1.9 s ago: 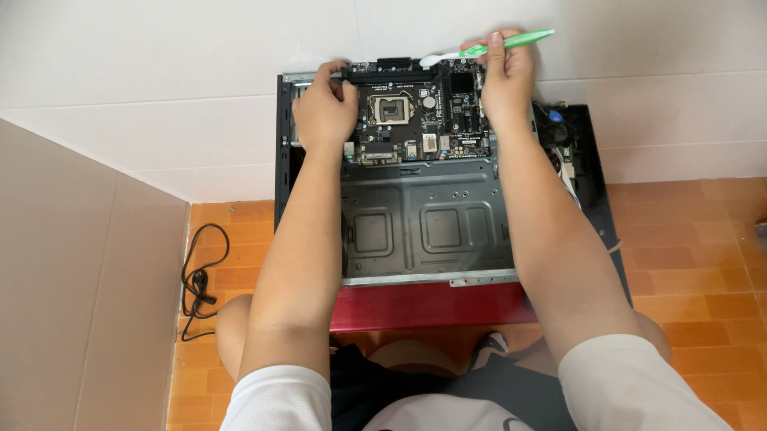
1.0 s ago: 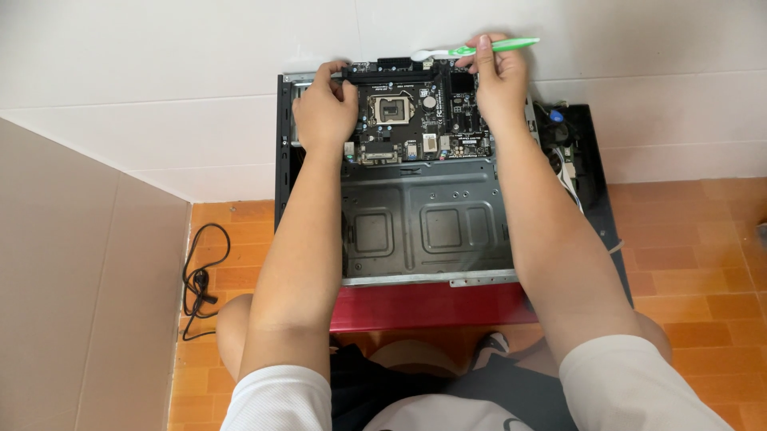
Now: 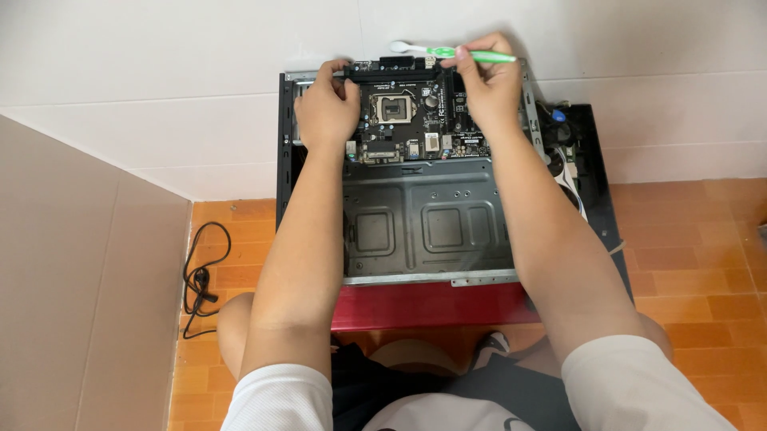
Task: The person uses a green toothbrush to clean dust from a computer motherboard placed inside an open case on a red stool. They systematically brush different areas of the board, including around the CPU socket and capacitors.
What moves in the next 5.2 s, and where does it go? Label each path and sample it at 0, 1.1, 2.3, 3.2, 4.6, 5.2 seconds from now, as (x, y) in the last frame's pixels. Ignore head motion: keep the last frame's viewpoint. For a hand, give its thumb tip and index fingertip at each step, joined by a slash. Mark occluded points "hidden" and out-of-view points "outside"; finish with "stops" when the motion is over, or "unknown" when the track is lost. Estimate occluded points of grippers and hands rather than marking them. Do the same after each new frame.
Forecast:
green and white toothbrush: (453, 53) (464, 54) (429, 69) (478, 59) (464, 68) (491, 52)
right hand: (459, 49)/(466, 51) (472, 45)/(481, 45) (439, 63)/(434, 67) (493, 41)/(486, 57) (464, 53)/(473, 68) (519, 32)/(505, 41)

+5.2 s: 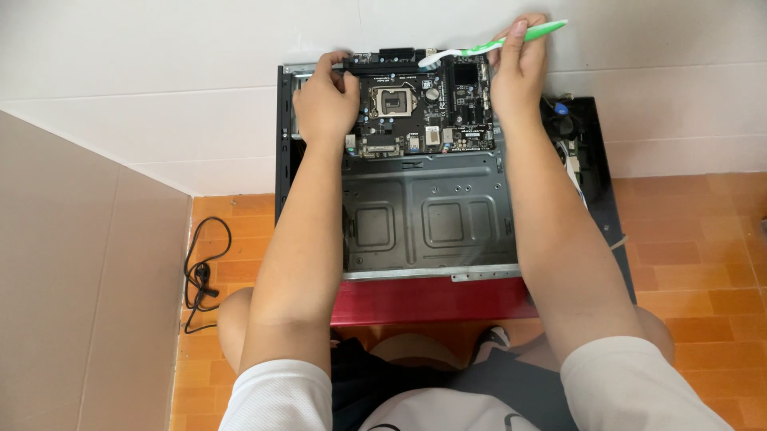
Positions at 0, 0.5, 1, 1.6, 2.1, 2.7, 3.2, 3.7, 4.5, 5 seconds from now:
green and white toothbrush: (493, 44) (490, 46) (492, 48) (478, 52) (474, 56) (476, 48) (465, 55) (420, 73) (410, 76) (402, 79)
left hand: (347, 78)/(345, 60) (346, 78)/(345, 61) (347, 77)/(345, 60) (345, 79)/(345, 61) (346, 77)/(344, 60) (346, 79)/(345, 60) (346, 77)/(346, 60) (334, 72)/(342, 55) (317, 69)/(318, 43) (317, 69)/(317, 42)
right hand: (521, 23)/(507, 32) (518, 23)/(498, 37) (521, 24)/(501, 41) (502, 26)/(485, 44) (498, 26)/(483, 45) (501, 24)/(487, 42) (481, 34)/(474, 47) (424, 79)/(431, 66) (417, 76)/(417, 73) (415, 73)/(406, 74)

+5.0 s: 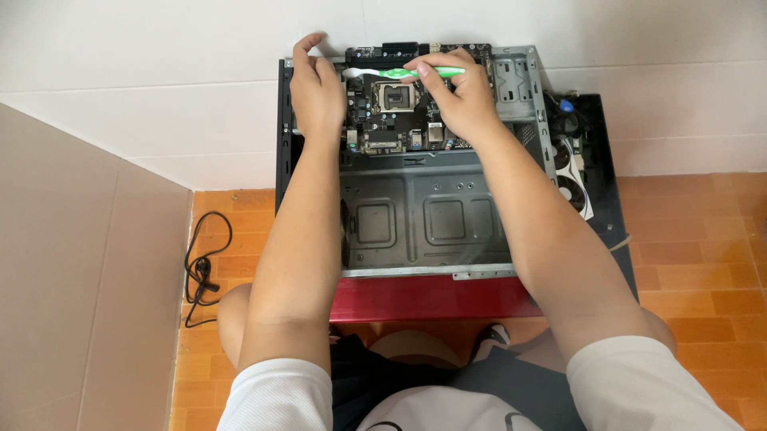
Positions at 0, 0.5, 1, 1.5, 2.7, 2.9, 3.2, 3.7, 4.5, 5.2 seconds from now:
green and white toothbrush: (404, 73) (410, 77) (415, 70) (409, 78) (409, 87) (411, 92) (412, 91) (415, 90) (427, 85) (451, 78)
right hand: (417, 67)/(407, 68) (424, 62)/(414, 73) (434, 50)/(422, 66) (426, 67)/(419, 78) (435, 61)/(425, 79) (437, 60)/(425, 82) (441, 57)/(426, 79) (447, 52)/(430, 75) (458, 48)/(442, 71) (467, 42)/(464, 61)

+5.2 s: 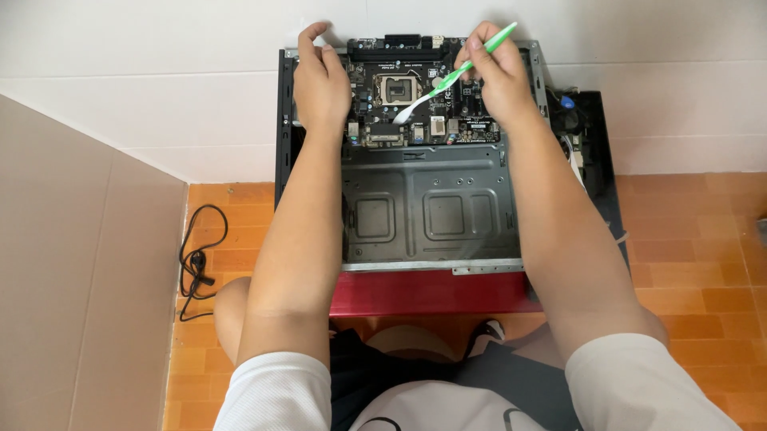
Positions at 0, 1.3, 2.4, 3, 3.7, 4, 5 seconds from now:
green and white toothbrush: (455, 74) (445, 70) (463, 65) (470, 63) (465, 62) (450, 68) (457, 64)
left hand: (324, 49)/(321, 25) (326, 50)/(322, 26) (336, 56)/(327, 28) (339, 56)/(328, 27) (331, 59)/(333, 32) (328, 59)/(336, 34) (339, 62)/(339, 36)
right hand: (472, 38)/(469, 58) (466, 41)/(462, 59) (482, 33)/(480, 51) (488, 31)/(485, 46) (483, 30)/(479, 47) (469, 37)/(468, 53) (480, 30)/(475, 49)

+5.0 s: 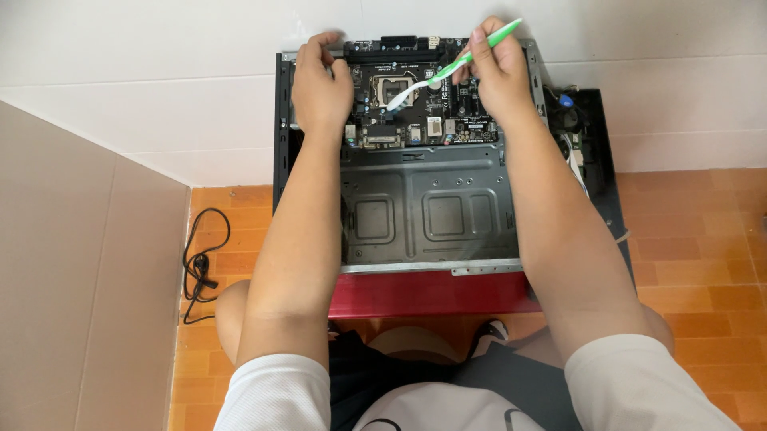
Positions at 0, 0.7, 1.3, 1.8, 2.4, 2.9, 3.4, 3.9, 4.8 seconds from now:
green and white toothbrush: (454, 66) (459, 66) (473, 58) (461, 57) (465, 51) (465, 53) (464, 58) (451, 61) (449, 64)
right hand: (476, 31)/(472, 51) (488, 31)/(473, 50) (504, 19)/(487, 39) (486, 25)/(473, 44) (470, 33)/(476, 35) (457, 44)/(475, 40) (456, 46)/(474, 43) (442, 51)/(451, 57) (447, 45)/(459, 59)

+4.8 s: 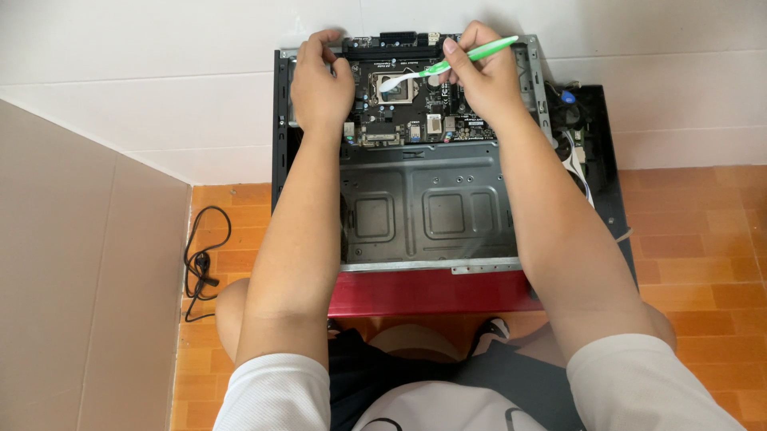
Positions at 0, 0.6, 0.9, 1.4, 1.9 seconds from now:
right hand: (447, 44)/(459, 59) (441, 48)/(438, 70) (446, 41)/(441, 64) (442, 46)/(439, 64) (453, 40)/(446, 61)

